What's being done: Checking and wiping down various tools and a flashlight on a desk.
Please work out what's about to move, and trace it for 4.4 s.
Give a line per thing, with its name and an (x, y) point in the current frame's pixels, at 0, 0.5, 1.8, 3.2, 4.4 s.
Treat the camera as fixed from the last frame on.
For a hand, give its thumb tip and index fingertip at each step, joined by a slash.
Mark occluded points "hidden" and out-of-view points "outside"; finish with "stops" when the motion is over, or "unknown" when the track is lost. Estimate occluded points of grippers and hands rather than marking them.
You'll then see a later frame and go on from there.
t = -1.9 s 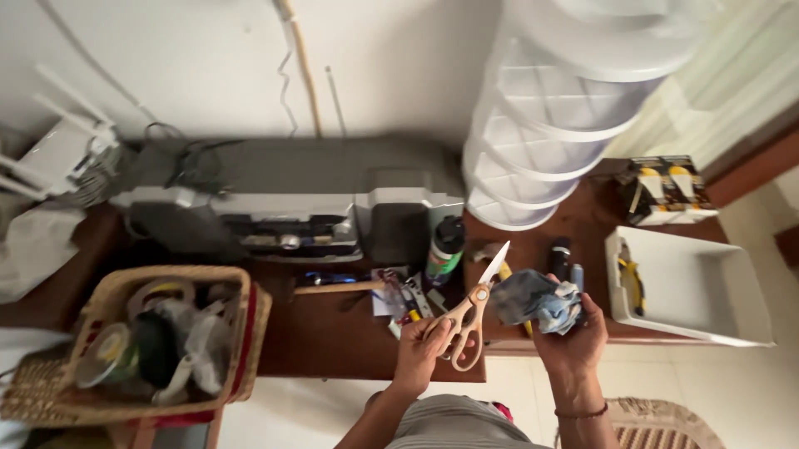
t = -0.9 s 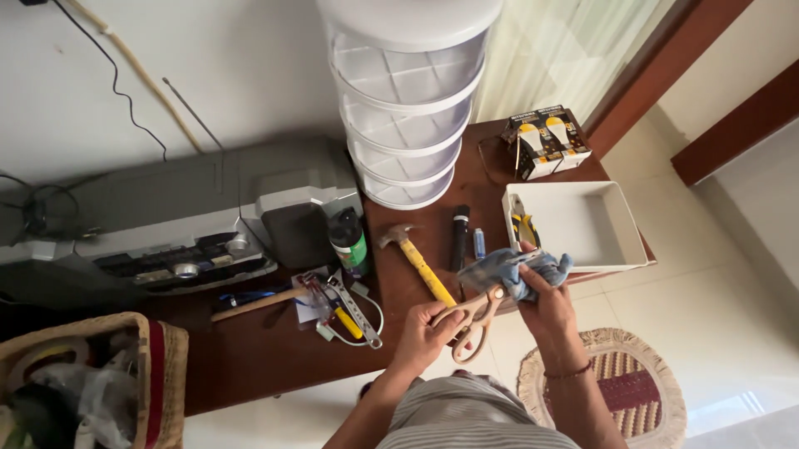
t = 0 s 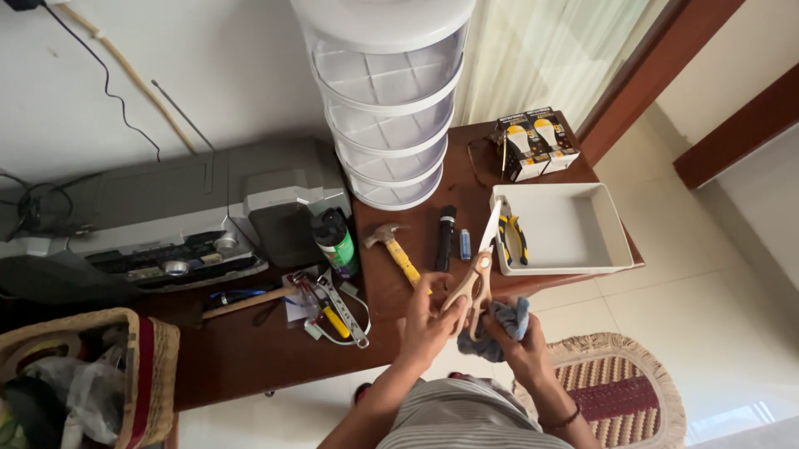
beige-handled scissors: (479, 272) (484, 293) (487, 322) (468, 279) (482, 322)
blue-grey cloth: (499, 324) (533, 322) (544, 255) (493, 308) (511, 299)
left hand: (462, 296)/(452, 283) (472, 323)/(472, 320) (486, 326)/(499, 317) (470, 310)/(467, 269) (482, 331)/(483, 331)
right hand: (486, 320)/(487, 307) (520, 319)/(513, 304) (538, 254)/(546, 242) (489, 301)/(503, 296) (510, 290)/(517, 284)

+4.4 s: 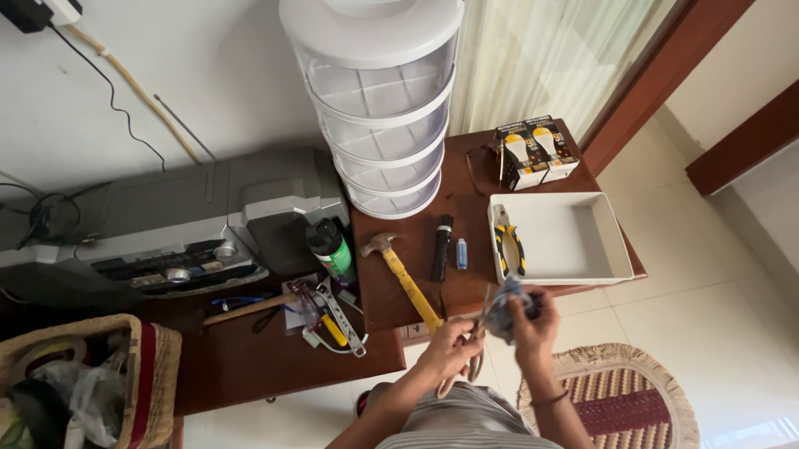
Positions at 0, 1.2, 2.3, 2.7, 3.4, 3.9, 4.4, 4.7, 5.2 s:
beige-handled scissors: (479, 332) (467, 322) (469, 308) (453, 298) (460, 285) (470, 280) (549, 254) (543, 249) (546, 241)
blue-grey cloth: (509, 309) (499, 377) (515, 377) (470, 310) (478, 321) (504, 330) (560, 287) (554, 265) (567, 263)
left hand: (480, 341)/(481, 341) (495, 333)/(473, 311) (482, 305)/(490, 307) (458, 288)/(479, 293) (459, 284)/(481, 282) (465, 270)/(487, 278) (513, 288)/(503, 278) (474, 303)/(469, 293) (465, 321)/(469, 313)
right hand: (508, 299)/(515, 294) (492, 348)/(488, 346) (498, 356)/(498, 336) (470, 323)/(468, 303) (480, 328)/(477, 284) (488, 339)/(504, 313) (545, 291)/(559, 279) (547, 274)/(565, 272) (554, 267)/(569, 257)

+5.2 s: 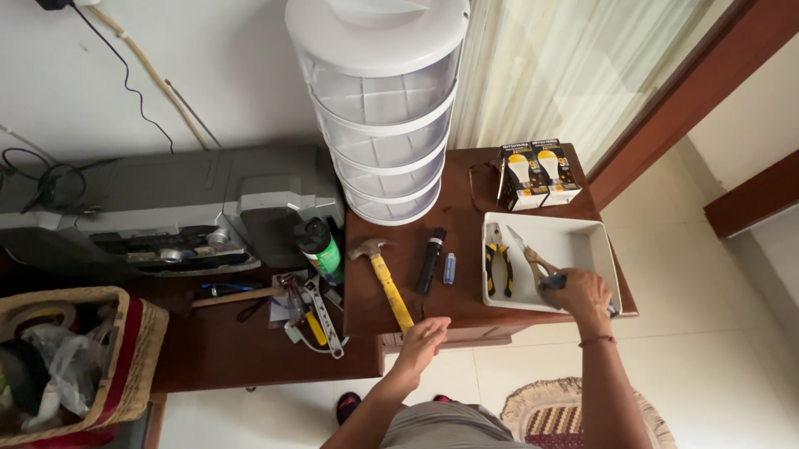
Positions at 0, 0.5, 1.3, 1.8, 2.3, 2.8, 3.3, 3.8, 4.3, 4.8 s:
beige-handled scissors: (536, 259) (546, 258) (537, 243) (536, 242) (542, 244) (545, 238) stops
blue-grey cloth: (553, 284) (577, 273) (613, 255) (618, 280) (623, 273) (620, 292) (631, 286) (520, 302) (379, 323) (329, 340)
left hand: (442, 328)/(447, 321) (444, 333)/(448, 327) (453, 334)/(459, 330) (498, 333)/(494, 310) (504, 347)/(509, 314) (505, 348)/(509, 318) (508, 347)/(513, 320) (450, 336)/(447, 315) (313, 339)/(312, 334) (300, 309)/(290, 306)
right hand: (539, 287)/(556, 279) (571, 279)/(571, 263) (568, 248)/(556, 238) (557, 268)/(569, 239) (575, 255)/(570, 242) (562, 271)/(571, 263) (580, 259)/(584, 260) unknown

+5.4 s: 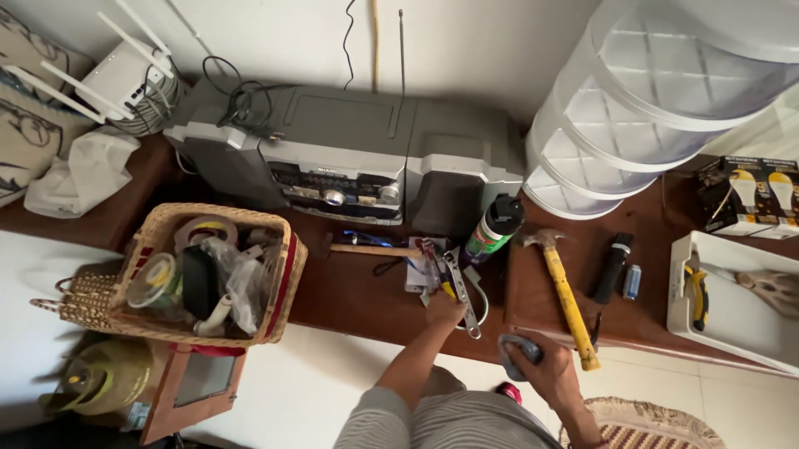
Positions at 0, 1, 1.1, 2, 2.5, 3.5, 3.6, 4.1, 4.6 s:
blue-grey cloth: (518, 354) (568, 311) (563, 316) (716, 324) (696, 367) (654, 351) (640, 352) (685, 354) (617, 348)
yellow-handled screwdriver: (446, 283) (528, 325) (537, 325) (568, 331) (606, 344) (627, 343) (631, 340) (664, 355) (607, 339)
left hand: (465, 302)/(449, 301) (521, 347)/(514, 342) (529, 351)/(526, 338) (549, 353)/(551, 370) (599, 367)/(594, 371) (623, 361)/(611, 352) (616, 364)/(610, 350) (622, 370)/(616, 387) (560, 330)/(557, 315)
right hand: (509, 347)/(518, 333) (569, 312)/(565, 287) (558, 321)/(560, 292) (764, 321)/(745, 286) (788, 408)/(697, 308) (679, 359)/(675, 321) (635, 357)/(636, 322) (667, 348)/(668, 319) (600, 348)/(595, 352)

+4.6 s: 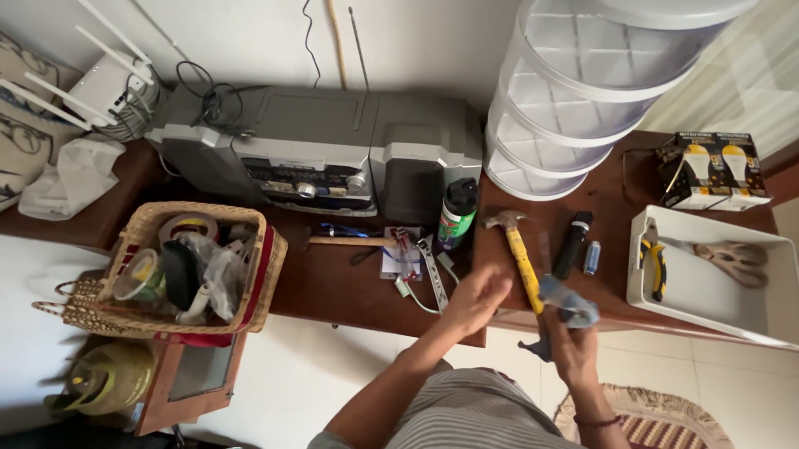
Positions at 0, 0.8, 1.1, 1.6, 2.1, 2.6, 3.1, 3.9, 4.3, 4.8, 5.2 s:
blue-grey cloth: (566, 307) (540, 332) (544, 347) (562, 337) (659, 371) (681, 406) outside outside (787, 343) (691, 328) (626, 355)
yellow-handled screwdriver: (557, 299) (528, 317) (530, 305) (552, 311) (591, 296) (641, 343) (741, 310) (702, 317) (721, 318) (706, 310) (694, 303)
left hand: (512, 294)/(511, 280) (528, 278)/(530, 283) (528, 267)/(528, 274) (569, 285)/(567, 293) (584, 256)/(584, 262) (646, 314)/(644, 320) (612, 317)/(589, 286) (535, 317)/(524, 295) (494, 322)/(487, 308) (437, 307)/(423, 298) (438, 297)/(432, 305)
right hand: (550, 308)/(546, 313) (537, 328)/(523, 324) (538, 349)/(533, 338) (557, 347)/(552, 337) (661, 377)/(654, 353) (662, 376)/(667, 359) (791, 328)/(776, 321) (741, 319)/(744, 322) (743, 316)/(732, 305) (685, 299)/(685, 281) (628, 320)/(631, 305)

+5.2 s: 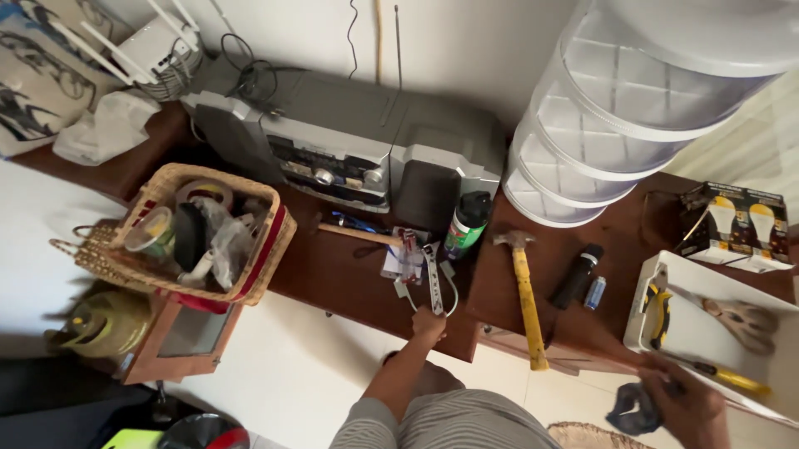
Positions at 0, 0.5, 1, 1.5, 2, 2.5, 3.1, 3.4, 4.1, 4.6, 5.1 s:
blue-grey cloth: (637, 408) (600, 389) (553, 335) (425, 270) (465, 264) (570, 331) (727, 437) outside outside outside outside
silver adjustable wrench: (433, 277) (426, 278) (411, 286) (377, 286) (456, 268) (571, 304) (773, 430) outside outside outside (720, 447)
left hand: (446, 310)/(438, 317) (432, 297)/(434, 301) (408, 308)/(413, 311) (361, 342)/(369, 338) (419, 325)/(430, 325) (507, 351)/(505, 361) outside outside outside outside (793, 424)/outside
right hand: (644, 371)/(650, 356) (612, 355)/(600, 346) (587, 311)/(566, 319) (454, 259)/(432, 250) (476, 252)/(462, 249) (591, 340)/(567, 306) (749, 442)/(735, 414) outside outside outside outside

